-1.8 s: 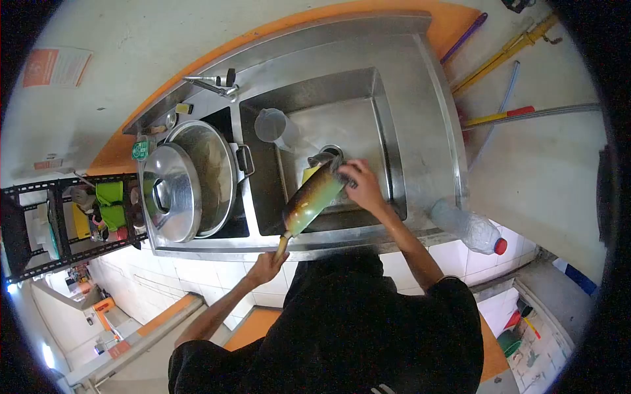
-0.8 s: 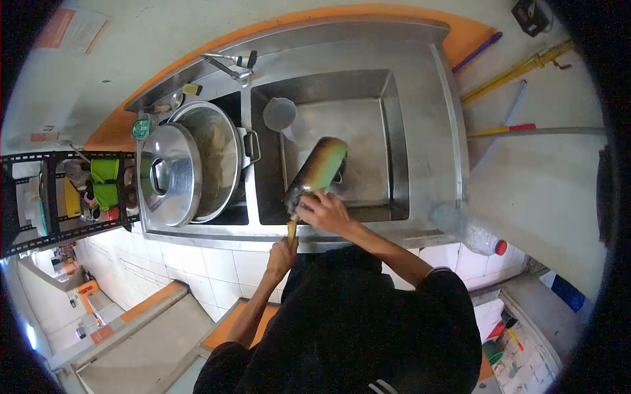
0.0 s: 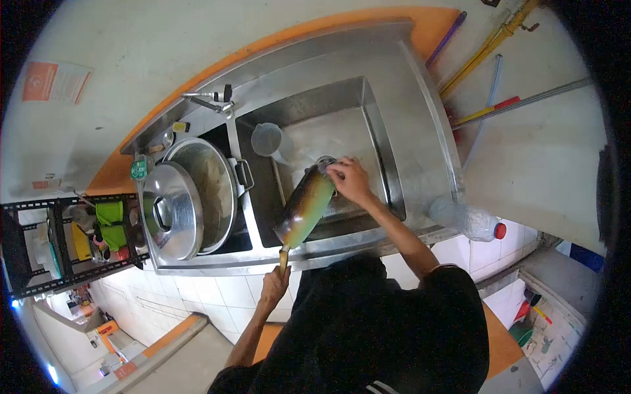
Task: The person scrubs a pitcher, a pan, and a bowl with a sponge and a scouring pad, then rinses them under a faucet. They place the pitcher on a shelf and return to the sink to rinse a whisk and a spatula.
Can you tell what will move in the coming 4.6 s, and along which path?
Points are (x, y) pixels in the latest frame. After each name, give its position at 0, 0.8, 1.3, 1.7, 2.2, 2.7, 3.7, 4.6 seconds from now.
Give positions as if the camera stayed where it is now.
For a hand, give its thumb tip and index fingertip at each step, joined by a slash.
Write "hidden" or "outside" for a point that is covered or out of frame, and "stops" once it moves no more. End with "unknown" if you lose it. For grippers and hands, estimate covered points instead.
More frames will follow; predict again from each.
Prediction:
green frying pan with wooden handle: (306, 207) (291, 203) (298, 200) (301, 222) (295, 216) (299, 210) (323, 194) (305, 183)
steel wool scouring pad: (327, 166) (323, 161) (334, 137) (316, 170) (330, 164) (343, 149) (293, 168) (269, 192)
left hand: (289, 269)/(282, 275) (284, 276)/(279, 284) (285, 272)/(279, 276) (266, 280)/(257, 281) (271, 282)/(264, 284) (282, 285)/(282, 297) (302, 271)/(301, 288) (296, 260)/(295, 279)
right hand: (330, 175)/(329, 173) (327, 167)/(325, 163) (337, 146)/(335, 143) (324, 174)/(321, 171) (339, 168)/(336, 161) (342, 156)/(346, 151) (294, 162)/(298, 158) (263, 201)/(267, 193)

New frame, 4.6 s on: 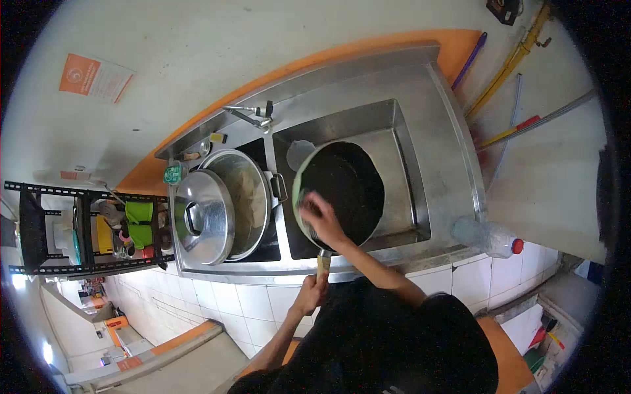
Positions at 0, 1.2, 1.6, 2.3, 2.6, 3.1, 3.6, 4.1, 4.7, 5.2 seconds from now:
green frying pan with wooden handle: (339, 197) (342, 199) (337, 197) (342, 199) (337, 202) (345, 204) (348, 204) (315, 198) (311, 199) (309, 196)
steel wool scouring pad: (307, 203) (289, 186) (282, 199) (291, 177) (299, 230) (318, 154) (308, 168) (348, 182) (360, 183) (364, 200)
left hand: (326, 270)/(323, 287) (316, 274)/(317, 296) (313, 276)/(315, 295) (314, 272)/(314, 293) (309, 273)/(310, 294) (315, 279)/(317, 299) (317, 280)/(317, 299) (315, 278)/(315, 294) (318, 279)/(319, 293) (320, 276)/(320, 287)
right hand: (300, 211)/(304, 204) (289, 190)/(293, 184) (289, 192)/(290, 185) (292, 175)/(298, 172) (298, 230)/(293, 225) (318, 158)/(327, 152) (306, 174)/(313, 166) (354, 186)/(353, 182) (355, 187)/(357, 174) (362, 193)/(365, 182)

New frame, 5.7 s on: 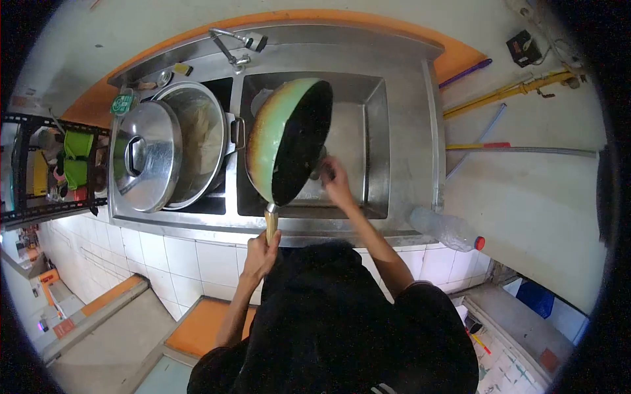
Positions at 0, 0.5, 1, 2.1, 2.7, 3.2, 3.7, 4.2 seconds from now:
green frying pan with wooden handle: (289, 143) (290, 137) (291, 136) (294, 151) (285, 152) (270, 141) (284, 125) (292, 123)
steel wool scouring pad: (321, 169) (312, 143) (318, 154) (239, 93) (200, 60) (205, 66) stops
left hand: (279, 232)/(275, 245) (282, 228)/(278, 242) (276, 223)/(270, 232) (283, 223)/(280, 230) (276, 221)/(278, 229) (257, 207)/(257, 221) (279, 193)/(275, 205) (286, 181)/(284, 194)
right hand: (324, 168)/(328, 157) (318, 155)/(316, 145) (320, 164)/(315, 152) (219, 85)/(210, 79) (188, 80)/(183, 74) (248, 61)/(250, 57) (277, 59)/(269, 59) (305, 89)/(302, 89)

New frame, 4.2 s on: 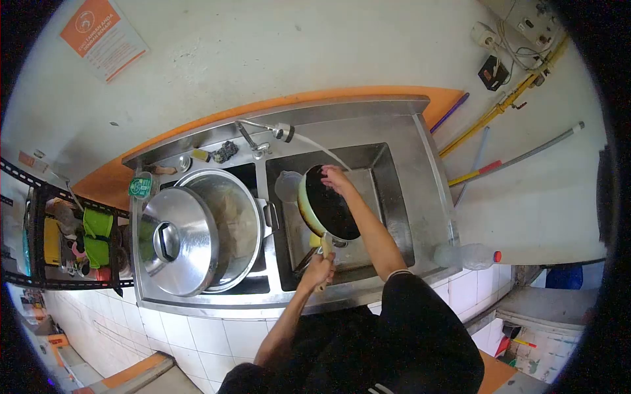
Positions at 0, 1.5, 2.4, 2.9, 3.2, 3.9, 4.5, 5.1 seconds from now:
green frying pan with wooden handle: (329, 204) (331, 199) (337, 200) (333, 195) (331, 191) (332, 196) (332, 197) (347, 192)
left hand: (333, 254)/(333, 265) (332, 237)/(325, 227) (330, 258)/(321, 261) (330, 248)/(322, 249) (328, 241)/(322, 235) (327, 242)/(321, 246) (330, 228)/(324, 229) (343, 214)/(343, 208)
right hand: (326, 168)/(322, 168) (342, 173)/(341, 172) (348, 168)/(346, 169) (341, 168)/(337, 166) (343, 164)/(339, 162) (333, 168)/(333, 167) (337, 184)/(332, 180) (356, 180)/(354, 178)

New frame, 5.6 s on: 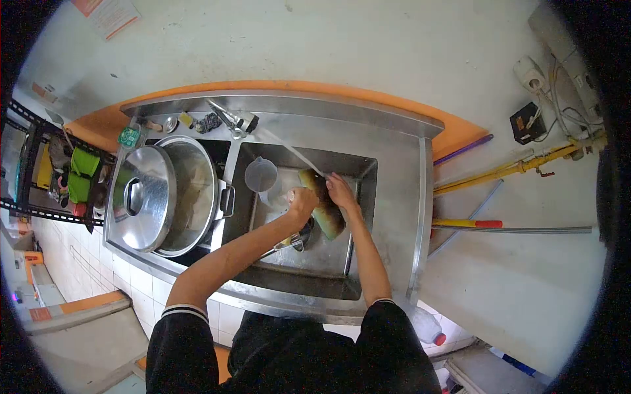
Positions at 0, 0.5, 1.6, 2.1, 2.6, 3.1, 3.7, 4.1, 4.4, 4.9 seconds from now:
green frying pan with wooden handle: (323, 204) (330, 195) (331, 174) (356, 181) (362, 176) (352, 173) (328, 163) (323, 151) (312, 163) (286, 188)
left hand: (302, 205)/(302, 204) (302, 196)/(305, 198) (311, 199)/(315, 187) (324, 206)/(329, 188) (333, 185)/(331, 160) (305, 157)/(306, 155) (295, 174)/(297, 169) (283, 180)/(276, 160) (263, 192)/(253, 178) (317, 233)/(320, 218)
right hand: (326, 184)/(327, 175) (336, 204)/(323, 215) (315, 230)/(320, 227) (317, 233)/(327, 230) (327, 236)/(336, 231) (314, 231)/(321, 230) (306, 211)/(312, 211) (301, 203)/(304, 206) (291, 215)/(295, 212) (282, 247)/(285, 244)

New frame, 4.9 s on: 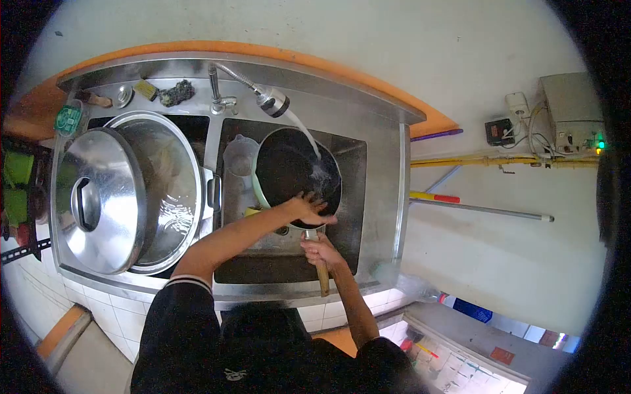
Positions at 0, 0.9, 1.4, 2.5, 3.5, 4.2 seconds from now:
green frying pan with wooden handle: (298, 177) (333, 178) (359, 170) (362, 156) (326, 179) (346, 199)
left hand: (331, 223)/(323, 204) (303, 185)/(300, 164) (316, 182)/(314, 169) (308, 144)/(310, 141) (316, 126)/(322, 127) (281, 183)/(283, 178)
right hand: (303, 243)/(304, 239) (321, 236)/(330, 226) (335, 239)/(351, 226) (341, 232)/(363, 219) (288, 203)/(301, 185) (338, 257)/(351, 243)

